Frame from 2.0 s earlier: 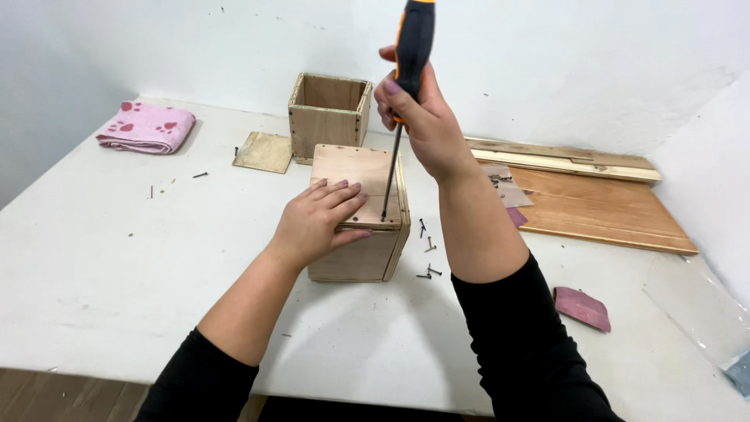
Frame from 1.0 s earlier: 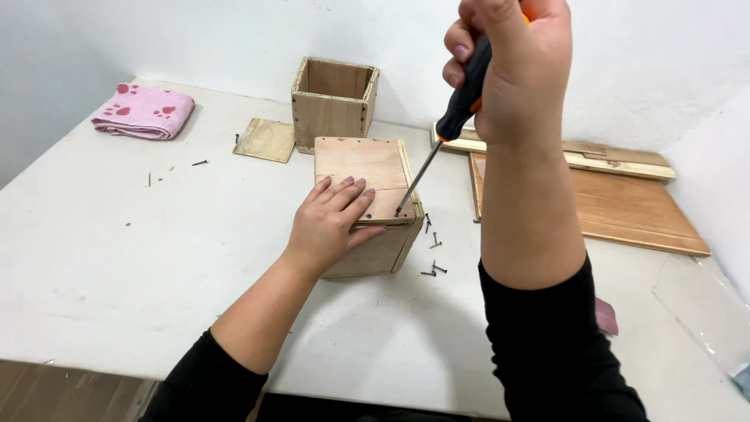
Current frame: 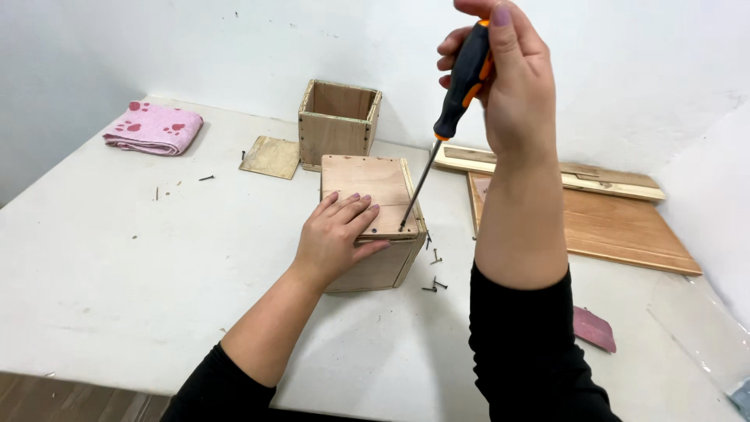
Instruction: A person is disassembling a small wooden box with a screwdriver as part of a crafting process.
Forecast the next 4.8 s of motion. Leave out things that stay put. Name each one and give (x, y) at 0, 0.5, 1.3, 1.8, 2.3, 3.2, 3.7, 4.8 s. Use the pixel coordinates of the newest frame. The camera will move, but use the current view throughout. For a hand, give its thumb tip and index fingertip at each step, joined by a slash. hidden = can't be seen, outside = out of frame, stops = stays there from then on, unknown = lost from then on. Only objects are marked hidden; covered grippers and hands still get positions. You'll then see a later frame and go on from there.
black and orange screwdriver: (444, 128) (436, 124) (436, 135) (454, 133) (446, 127) (436, 119) (447, 117) (462, 146)
right hand: (499, 9)/(458, 10) outside/(441, 29) (452, 29)/(459, 39) (488, 30)/(473, 31) (467, 26)/(473, 13) (457, 25)/(455, 4) (461, 42)/(474, 4) (578, 54)/(488, 69)

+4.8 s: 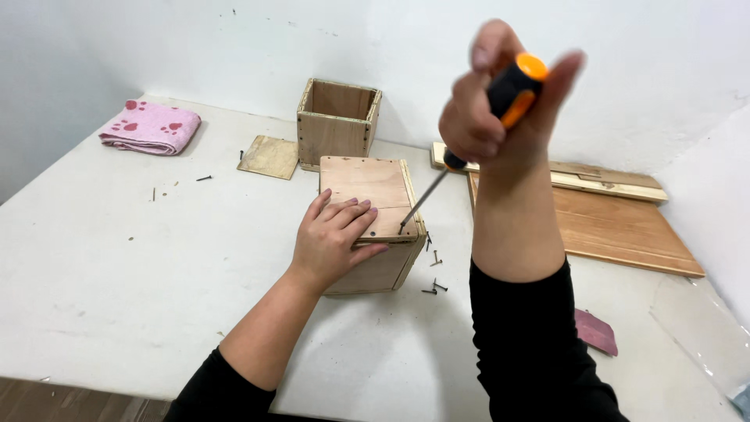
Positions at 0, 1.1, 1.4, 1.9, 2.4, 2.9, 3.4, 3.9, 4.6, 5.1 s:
black and orange screwdriver: (457, 156) (432, 242) (434, 243) (436, 245) (465, 243) (455, 274) (515, 167) (446, 155) (415, 153) (402, 153)
small dark screw: (401, 229) hidden hidden hidden (435, 232) (432, 264) (429, 297) stops
left hand: (388, 242)/(374, 215) (397, 213)/(378, 216) (395, 222)/(384, 223) (442, 206)/(419, 211) (441, 222)/(420, 225) (357, 245)/(353, 210) (363, 247)/(346, 221) (362, 248)/(346, 222) (362, 251)/(348, 225) (392, 129)/(387, 59)
right hand: (581, 60)/(485, 75) (403, 243)/(413, 229) (406, 247)/(413, 231) (410, 238)/(425, 228) (432, 244)/(442, 239) (419, 276)/(422, 263) (621, 136)/(597, 85) (522, 98)/(477, 59) (477, 80)/(415, 87) (446, 63)/(390, 111)

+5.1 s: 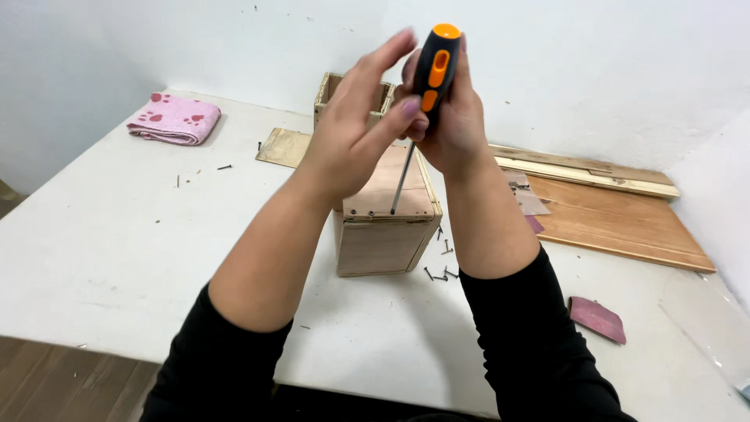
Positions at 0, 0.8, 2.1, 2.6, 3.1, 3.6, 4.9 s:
black and orange screwdriver: (420, 125) (418, 110) (416, 110) (419, 115) (426, 115) (413, 129) (384, 128)
left hand: (413, 99)/(408, 36) (463, 61)/(426, 25) (466, 39)/outside (460, 68)/(465, 10) (502, 74)/outside (464, 70)/(455, 14) (419, 55)/(414, 45)
right hand: (462, 40)/(410, 86) (408, 108)/(432, 81) (421, 100)/(415, 65) (424, 101)/(428, 65) (413, 100)/(423, 89) (443, 84)/(404, 53) (403, 158)/(385, 142)

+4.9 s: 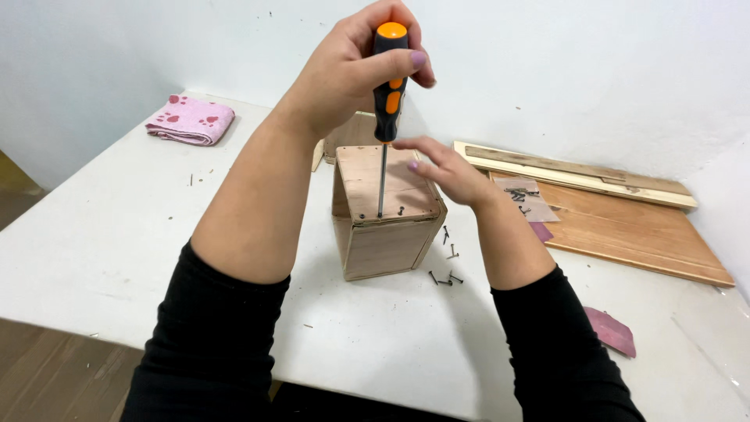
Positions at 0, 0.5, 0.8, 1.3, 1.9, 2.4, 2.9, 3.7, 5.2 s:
black and orange screwdriver: (386, 130) (403, 113) (424, 120) (415, 119) (406, 111) (406, 130) (413, 110) (391, 109) (350, 110)
closed plywood box: (387, 215) (392, 210) (393, 212) (399, 209) (394, 203) (392, 203) (397, 201) (392, 199) (380, 197)
small dark screw: (380, 216) (382, 213) (383, 210) (385, 213) (379, 203) (378, 202) (376, 201) (374, 199) (375, 214)
left hand: (420, 60)/(416, 50) (456, 21)/(436, 35) (500, 32)/(479, 49) (476, 10)/(456, 44) (459, 34)/(437, 40) (453, 70)/(437, 84) (474, 6)/(452, 42) outside/(414, 24) (361, 35)/(344, 26)
right hand: (408, 161)/(392, 145) (408, 197)/(391, 175) (417, 198)/(409, 185) (412, 220)/(427, 203) (405, 219)/(426, 204) (402, 219)/(424, 207) (402, 220)/(423, 207) (403, 220)/(425, 207) (393, 223)/(410, 214)

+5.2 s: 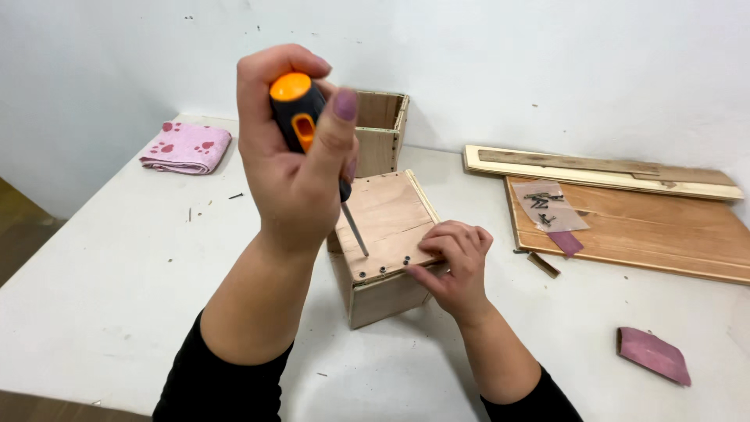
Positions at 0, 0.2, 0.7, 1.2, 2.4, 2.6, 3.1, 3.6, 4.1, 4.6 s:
black and orange screwdriver: (339, 188) (356, 216) (337, 256) (347, 252) (360, 216) (372, 207) (374, 175) (331, 165) (349, 168) (334, 172)
closed plywood box: (387, 251) (388, 257) (394, 275) (394, 275) (394, 262) (395, 254) stops
small dark screw: (362, 274) (362, 274) (362, 274) (362, 274) (366, 292) (361, 276) (361, 269) stops
left hand: (345, 95)/(321, 82) (390, 131)/(364, 109) (385, 187)/(346, 164) (391, 162)/(362, 144) (382, 131)/(368, 74) (406, 131)/(407, 91) (399, 99)/(398, 43) (370, 71)/(324, 45) (390, 84)/(355, 35) (379, 79)/(326, 52)
right hand: (404, 264)/(423, 251) (399, 261)/(415, 262) (420, 256)/(411, 264) (462, 284)/(468, 281) (394, 279)/(393, 227) (388, 268)/(408, 227) stops

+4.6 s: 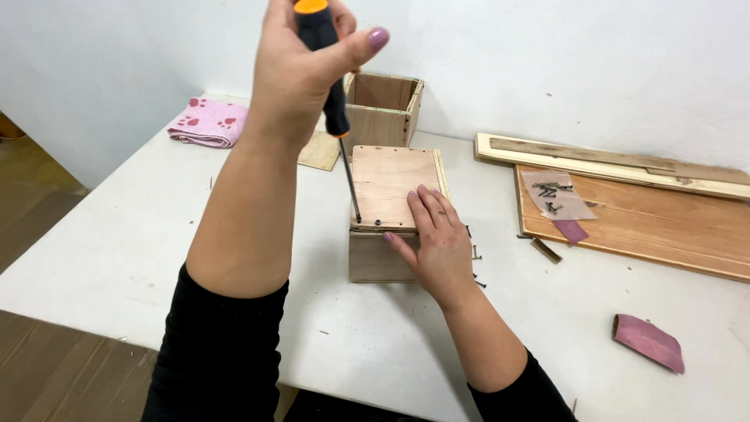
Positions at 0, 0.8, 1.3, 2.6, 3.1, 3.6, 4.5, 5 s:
black and orange screwdriver: (337, 123) (357, 123) (347, 124) (362, 117) (340, 115) (335, 93) (281, 101) (352, 118)
left hand: (380, 35)/(334, 10) (349, 19)/(399, 9) (366, 59)/(388, 18) (375, 44)/(372, 11) (381, 43)/(343, 16) outside outside (366, 39)/(323, 4)
right hand: (388, 232)/(410, 195) (389, 232)/(410, 196) (389, 232)/(410, 196) (387, 232)/(410, 196) (387, 231)/(409, 196) (348, 215)/(372, 219) (355, 205)/(347, 207) (471, 272)/(470, 273)

